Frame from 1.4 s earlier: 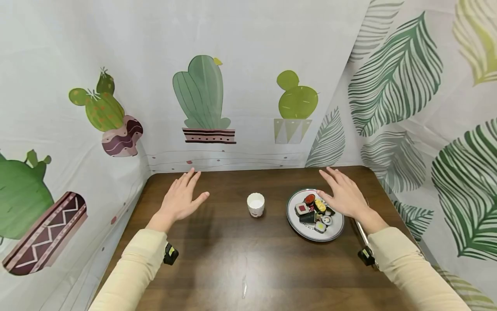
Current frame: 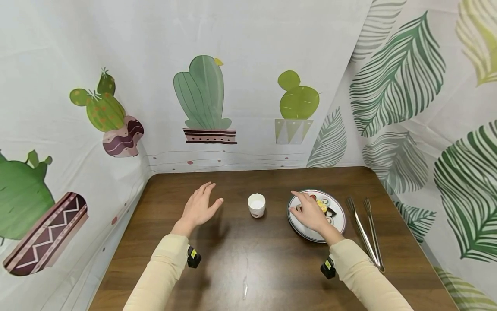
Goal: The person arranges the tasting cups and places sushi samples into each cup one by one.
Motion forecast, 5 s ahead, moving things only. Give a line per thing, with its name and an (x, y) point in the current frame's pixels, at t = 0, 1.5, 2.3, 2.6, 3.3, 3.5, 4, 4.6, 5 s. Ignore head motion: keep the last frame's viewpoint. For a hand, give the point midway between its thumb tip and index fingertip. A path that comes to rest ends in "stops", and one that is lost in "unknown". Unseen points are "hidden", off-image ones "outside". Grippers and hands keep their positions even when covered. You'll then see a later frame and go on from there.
left hand: (219, 191) (234, 200) (238, 202) (240, 202) (241, 202) (241, 202) (242, 200) (247, 199) (250, 202)
right hand: (293, 200) (267, 207) (263, 208) (263, 207) (260, 208) (260, 209) (260, 211) stops

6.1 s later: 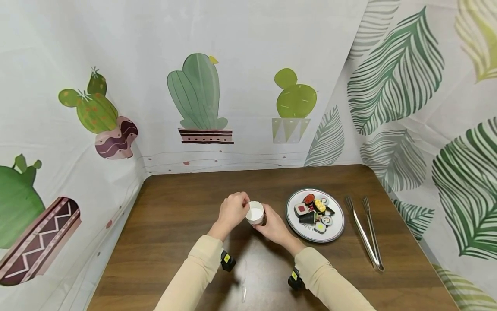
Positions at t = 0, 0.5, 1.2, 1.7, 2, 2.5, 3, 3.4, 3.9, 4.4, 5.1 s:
white paper cup: (255, 212) (254, 211) (249, 205) (237, 202) (230, 202) (218, 202) (206, 205) (197, 208) (187, 212) (181, 214) (183, 215)
left hand: (249, 204) (249, 202) (245, 195) (233, 193) (226, 193) (214, 194) (200, 198) (189, 202) (178, 209) (171, 212) (172, 215)
right hand: (258, 217) (258, 218) (261, 219) (263, 220) (263, 220) (262, 222) (263, 223) (264, 224) stops

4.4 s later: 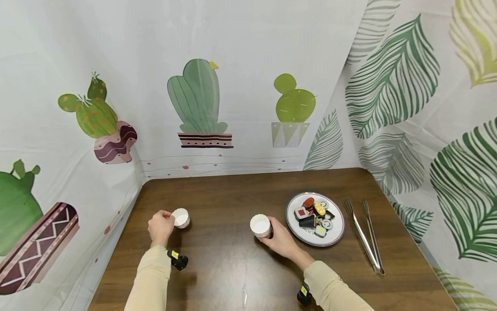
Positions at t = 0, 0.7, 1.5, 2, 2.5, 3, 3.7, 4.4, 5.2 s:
left hand: (171, 217) (172, 219) (167, 213) (173, 207) (181, 204) (193, 201) (218, 207) (239, 209) (249, 216)

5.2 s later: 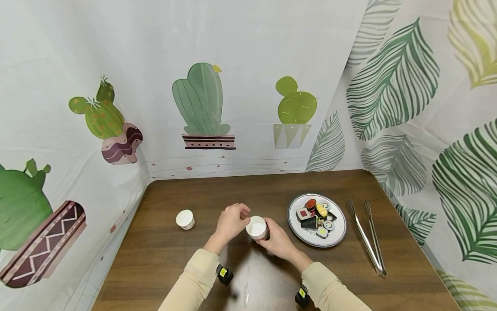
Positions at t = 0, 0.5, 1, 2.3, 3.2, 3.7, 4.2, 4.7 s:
white paper cup: (256, 226) (256, 227) (256, 229) (249, 221) (235, 213) (229, 211) (222, 213) (218, 216)
left hand: (251, 216) (252, 219) (252, 220) (248, 211) (232, 204) (225, 203) (218, 205) (213, 209)

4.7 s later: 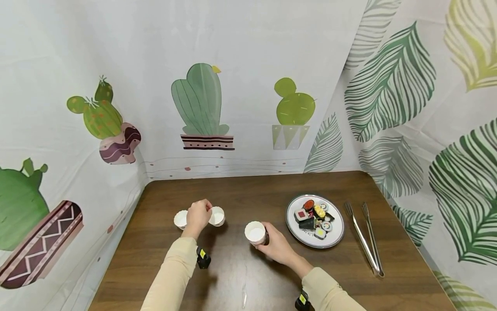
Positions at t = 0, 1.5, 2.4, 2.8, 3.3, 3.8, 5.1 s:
left hand: (211, 210) (208, 212) (205, 208) (209, 204) (217, 201) (228, 201) (255, 218)

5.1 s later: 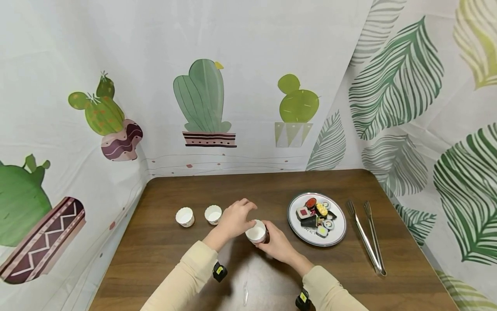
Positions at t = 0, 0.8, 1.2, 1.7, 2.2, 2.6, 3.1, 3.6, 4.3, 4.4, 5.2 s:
white paper cup: hidden (257, 231) (257, 231) (256, 231) (256, 229) (256, 225) (252, 213) (247, 209) stops
left hand: (257, 216) (255, 223) (253, 223) (253, 221) (254, 219) (255, 213) (251, 203) (244, 199) (238, 201) stops

